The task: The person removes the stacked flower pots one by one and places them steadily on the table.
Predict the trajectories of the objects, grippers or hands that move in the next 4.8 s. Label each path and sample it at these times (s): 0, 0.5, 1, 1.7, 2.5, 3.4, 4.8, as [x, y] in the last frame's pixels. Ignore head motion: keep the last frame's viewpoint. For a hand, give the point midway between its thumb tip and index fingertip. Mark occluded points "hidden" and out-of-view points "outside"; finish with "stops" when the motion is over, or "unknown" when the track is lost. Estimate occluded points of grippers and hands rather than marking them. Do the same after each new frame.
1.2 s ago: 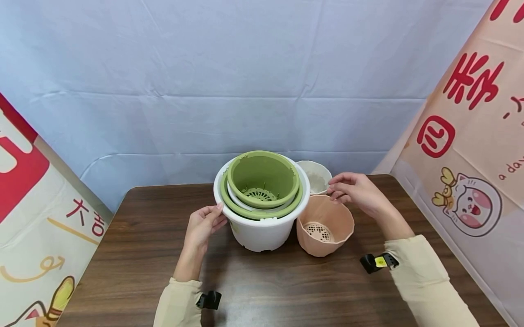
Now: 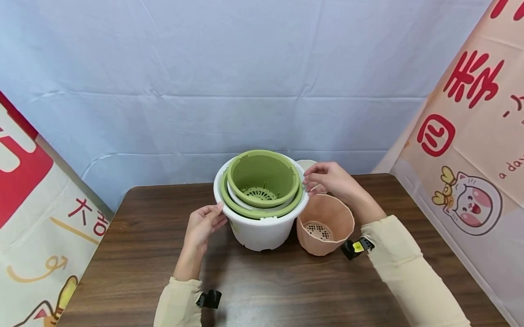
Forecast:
right hand: [312, 177] [309, 176] [305, 175] [302, 177] stops

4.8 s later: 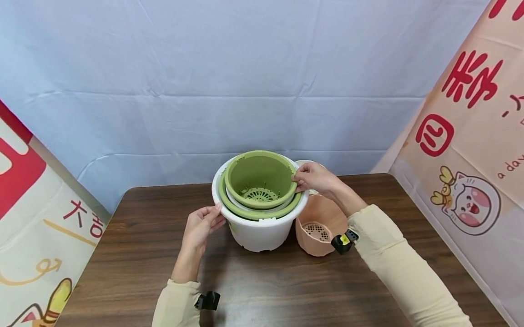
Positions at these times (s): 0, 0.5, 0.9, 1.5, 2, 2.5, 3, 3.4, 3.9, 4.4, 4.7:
small green plastic flower pot: [261, 180] [261, 179] [261, 179] [261, 179] [260, 179] [260, 176] [261, 172] [261, 170] [263, 168] [268, 158] [281, 148]
right hand: [299, 179] [299, 178] [299, 179] [299, 177] [298, 177] [300, 173] [302, 168] [303, 166] [307, 161] [316, 151] [330, 142]

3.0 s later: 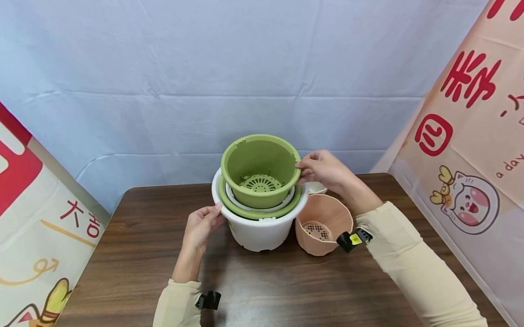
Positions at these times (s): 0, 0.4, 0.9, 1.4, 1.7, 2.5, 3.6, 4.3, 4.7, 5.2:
small green plastic flower pot: [261, 171] [261, 169] [264, 166] [268, 157] [281, 147] [324, 132] [370, 136] [376, 151] [374, 162] [365, 173]
right hand: [302, 167] [303, 165] [307, 160] [316, 150] [330, 140] [372, 129] [417, 137] [420, 153] [414, 164] [402, 178]

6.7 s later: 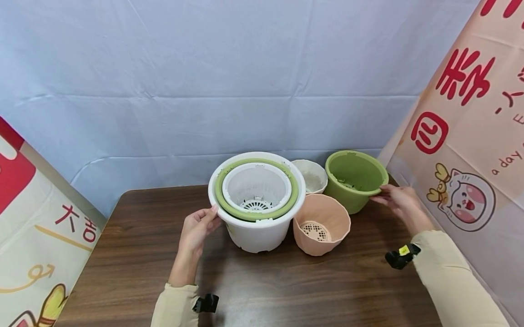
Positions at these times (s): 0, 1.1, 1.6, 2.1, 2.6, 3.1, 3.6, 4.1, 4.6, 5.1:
right hand: [386, 187] [381, 187] [380, 191] [379, 191] [375, 186] [368, 178] [355, 174] [344, 172] [331, 169] [320, 169]

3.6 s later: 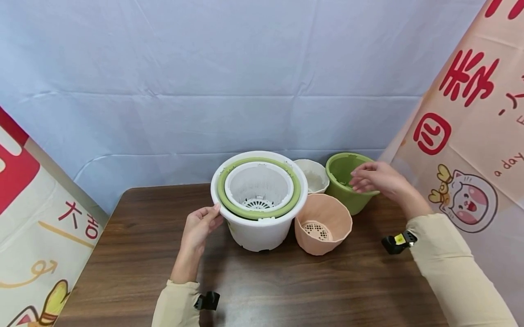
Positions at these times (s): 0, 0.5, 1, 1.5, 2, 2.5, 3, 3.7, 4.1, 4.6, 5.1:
right hand: [357, 174] [346, 172] [333, 169] [322, 169] [311, 170] [304, 171] [301, 172] [296, 175] stops

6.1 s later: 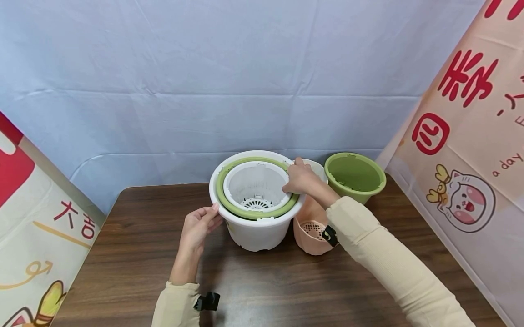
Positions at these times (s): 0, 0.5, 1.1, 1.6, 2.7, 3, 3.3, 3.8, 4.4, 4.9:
right hand: [295, 186] [296, 186] [296, 185] [297, 184] [299, 184] [300, 183] [302, 181] stops

